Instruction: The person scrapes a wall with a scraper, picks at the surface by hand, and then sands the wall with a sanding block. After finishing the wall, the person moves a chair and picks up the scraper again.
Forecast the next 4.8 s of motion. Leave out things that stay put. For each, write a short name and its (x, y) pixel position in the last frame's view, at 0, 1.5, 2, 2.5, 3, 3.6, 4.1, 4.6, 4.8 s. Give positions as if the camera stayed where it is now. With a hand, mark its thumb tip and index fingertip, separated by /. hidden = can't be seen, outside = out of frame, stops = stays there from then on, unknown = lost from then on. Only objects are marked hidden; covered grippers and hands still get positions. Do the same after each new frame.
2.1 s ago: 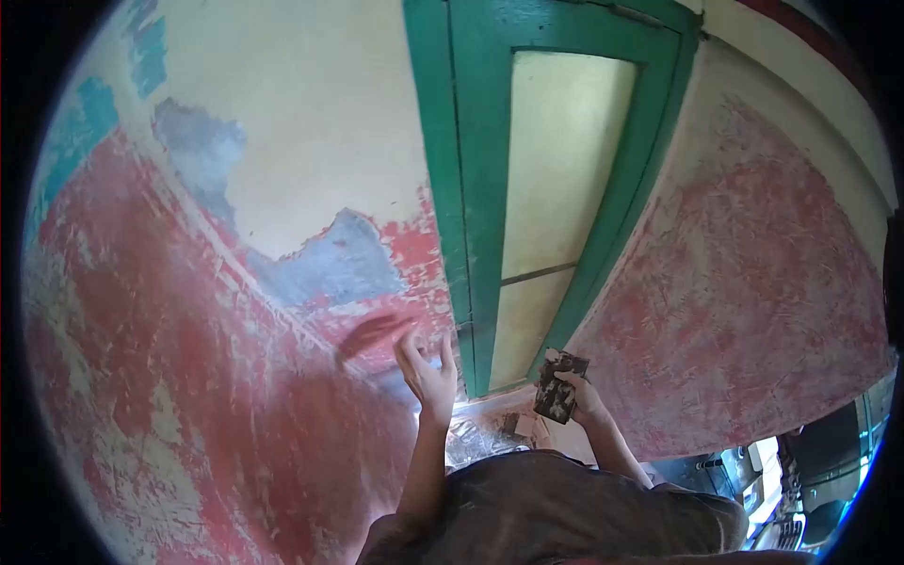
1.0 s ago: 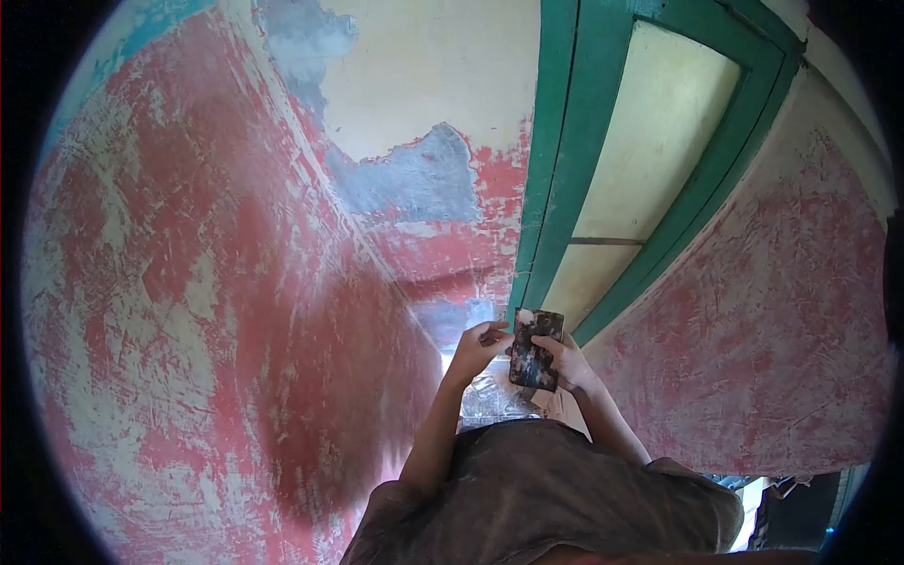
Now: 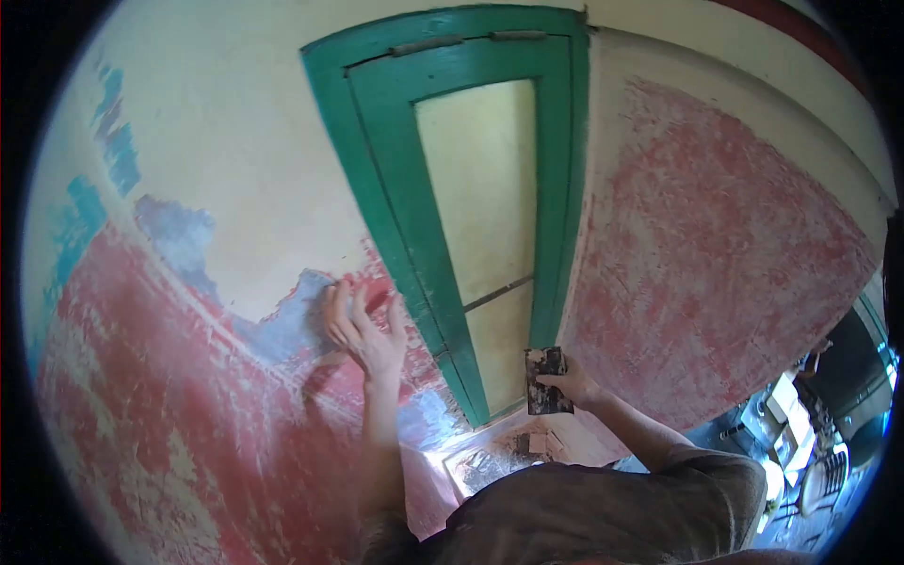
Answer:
worn black sandpaper sheet: (548, 381) (433, 348) (429, 359) (443, 374) (436, 375) (458, 397) (438, 393) (382, 337) (373, 323)
left hand: (393, 294)/(361, 284) (407, 340)/(401, 331) (401, 340)/(394, 338) (415, 364)/(402, 354) (412, 369)/(408, 370) (450, 392)/(439, 389) (425, 385)/(417, 391) (361, 322)/(354, 323) (357, 305)/(344, 313)
right hand: (537, 380)/(533, 362) (422, 356)/(419, 328) (428, 364)/(428, 340) (441, 375)/(440, 353) (461, 368)/(450, 357) (464, 381)/(463, 377) (440, 375)/(443, 370) (386, 320)/(395, 312) (372, 303)/(386, 295)

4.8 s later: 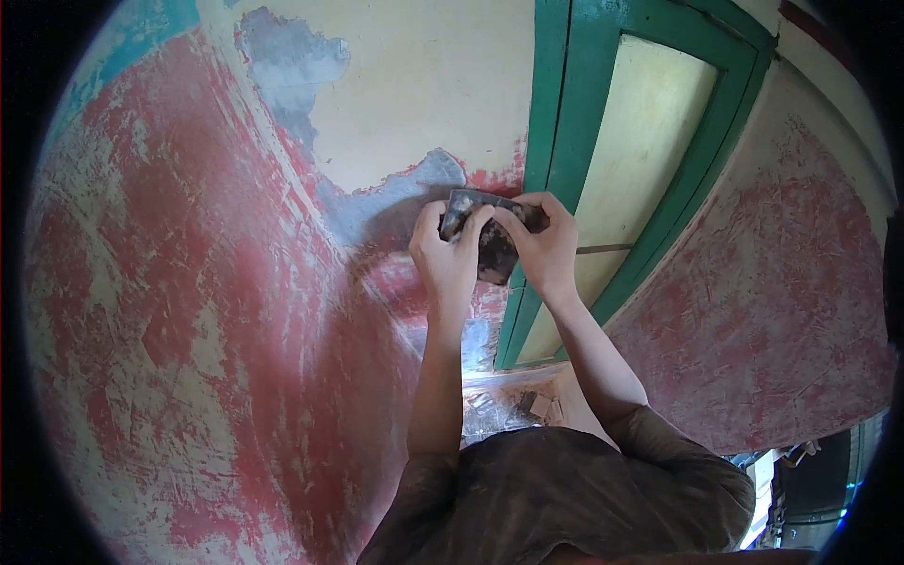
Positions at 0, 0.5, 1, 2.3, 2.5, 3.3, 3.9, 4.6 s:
worn black sandpaper sheet: (492, 234) (488, 195) (491, 192) (477, 168) (492, 199) (496, 170) (491, 200) (494, 126)
left hand: (482, 209)/(462, 212) (480, 168)/(456, 181) (482, 163)/(468, 192) (464, 145)/(453, 177) (483, 173)/(472, 202) (484, 142)/(472, 175) (480, 166)/(470, 200) (479, 104)/(469, 139)
right hand: (499, 213)/(514, 209) (495, 173)/(524, 185) (497, 175)/(523, 187) (481, 152)/(512, 168) (497, 185)/(521, 199) (510, 157)/(534, 169) (501, 182)/(522, 193) (503, 108)/(530, 128)

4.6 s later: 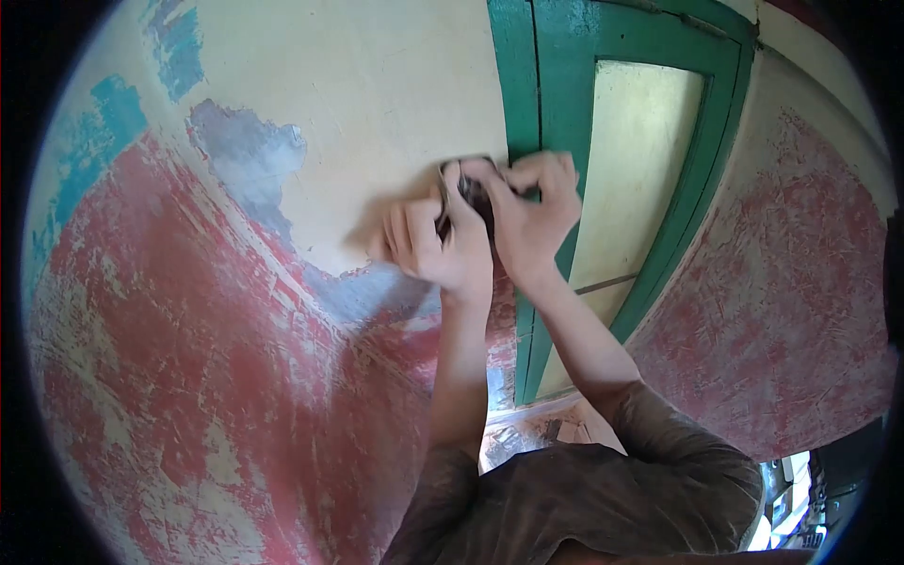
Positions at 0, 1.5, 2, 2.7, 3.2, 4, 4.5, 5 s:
worn black sandpaper sheet: (472, 194) (469, 193) (456, 188) (474, 263) (487, 258) (477, 161) (468, 169) (448, 192)
left hand: (453, 169)/(447, 212) (453, 171)/(445, 222) (442, 168)/(436, 217) (451, 239)/(453, 282) (468, 224)/(467, 268) (458, 146)/(458, 197) (446, 153)/(448, 204) (425, 174)/(426, 225)
right hand: (478, 170)/(511, 190) (477, 176)/(510, 198) (463, 167)/(498, 190) (478, 237)/(502, 262) (498, 236)/(515, 256) (487, 153)/(519, 179) (480, 162)/(510, 189) (464, 177)/(488, 201)

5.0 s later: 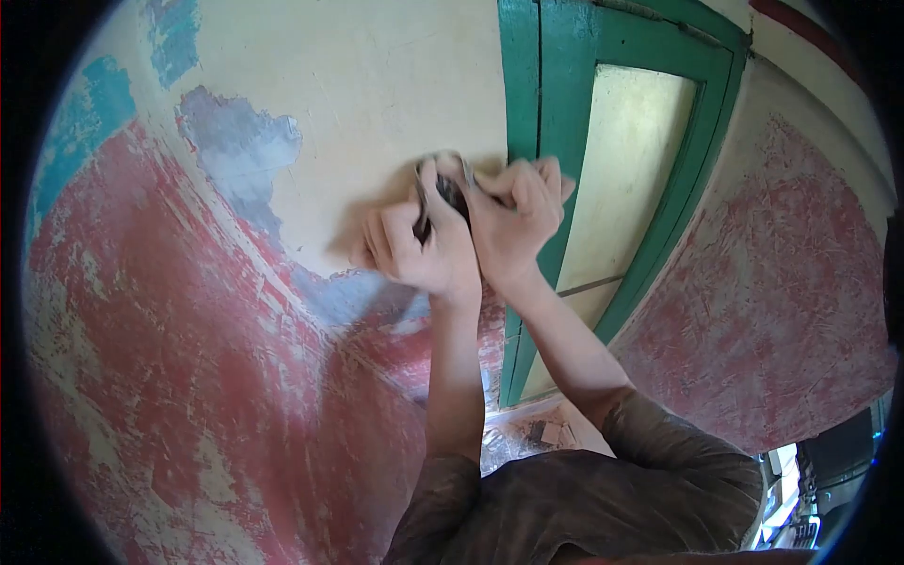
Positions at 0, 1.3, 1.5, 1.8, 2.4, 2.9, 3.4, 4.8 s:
worn black sandpaper sheet: (446, 191) (395, 168) (436, 236) (402, 179) (436, 196) (459, 179) (482, 185) (459, 147)
left hand: (423, 172)/(423, 224) (386, 163)/(394, 222) (415, 213)/(423, 268) (381, 159)/(387, 214) (415, 172)/(422, 229) (443, 161)/(444, 210) (463, 159)/(461, 213) (439, 129)/(441, 186)
right hand: (462, 176)/(488, 200) (417, 161)/(446, 181) (445, 217)/(469, 238) (417, 154)/(444, 177) (449, 179)/(478, 202) (478, 172)/(501, 192) (492, 171)/(519, 194) (478, 140)/(512, 167)

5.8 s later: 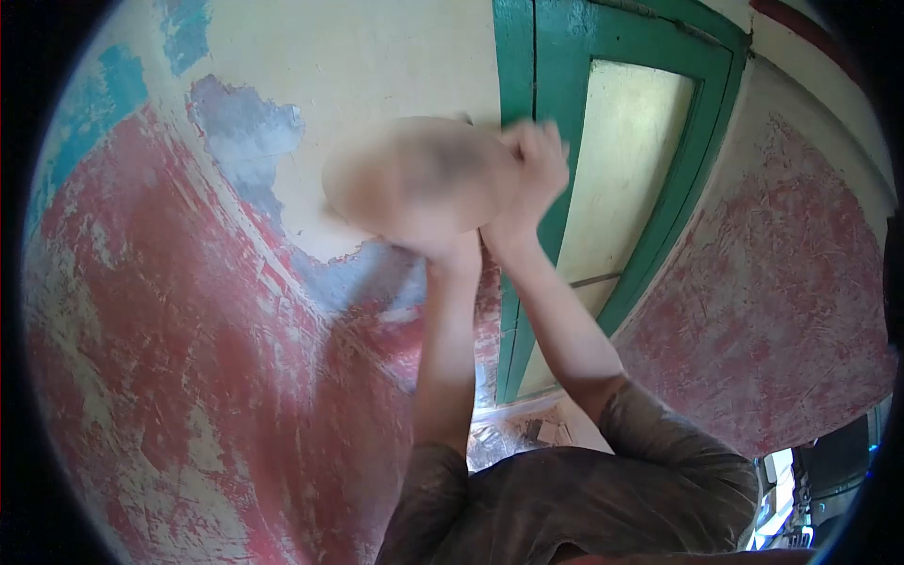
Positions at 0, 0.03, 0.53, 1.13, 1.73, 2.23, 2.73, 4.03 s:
worn black sandpaper sheet: (449, 148) (441, 130) (411, 142) (455, 272) (569, 316) (620, 317) (586, 332) (558, 365)
left hand: (430, 135)/(428, 189) (423, 110)/(419, 167) (400, 135)/(401, 191) (438, 248)/(438, 289) (475, 251)/(438, 253) (492, 198)/(455, 170) (489, 242)/(468, 212) (362, 235)/(337, 269)
right hand: (462, 142)/(492, 164) (458, 116)/(488, 139) (436, 140)/(464, 162) (460, 251)/(483, 268) (588, 330)/(603, 330) (628, 358)/(639, 347) (603, 359)/(615, 350) (580, 373)/(582, 365)

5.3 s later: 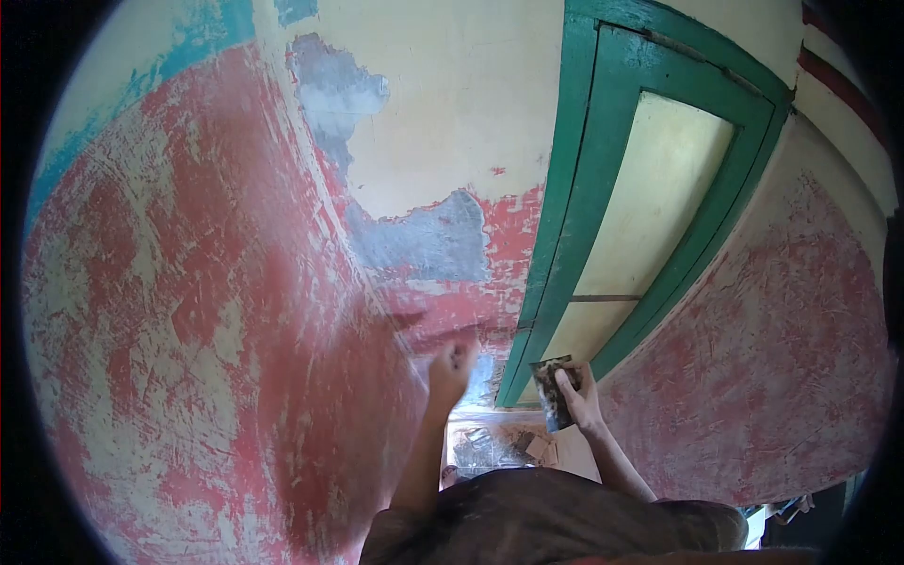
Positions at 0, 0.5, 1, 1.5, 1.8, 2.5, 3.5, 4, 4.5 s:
worn black sandpaper sheet: (555, 391) (487, 417) (454, 414) (458, 405) (454, 391) (431, 94) (397, 103) (395, 177) (393, 235)
left hand: (476, 346)/(470, 353) (469, 409)/(476, 409) (442, 408)/(450, 405) (456, 410)/(454, 389) (446, 402)/(439, 378) (429, 407)/(416, 393) (366, 397)/(357, 414) (366, 391)/(358, 414) (366, 394)/(360, 423)
right hand: (557, 373)/(564, 366) (478, 444)/(481, 399) (460, 433)/(448, 401) (471, 428)/(461, 397) (468, 405)/(451, 377) (442, 137)/(393, 115) (407, 144)/(371, 135) (395, 214)/(362, 207) (409, 251)/(379, 244)

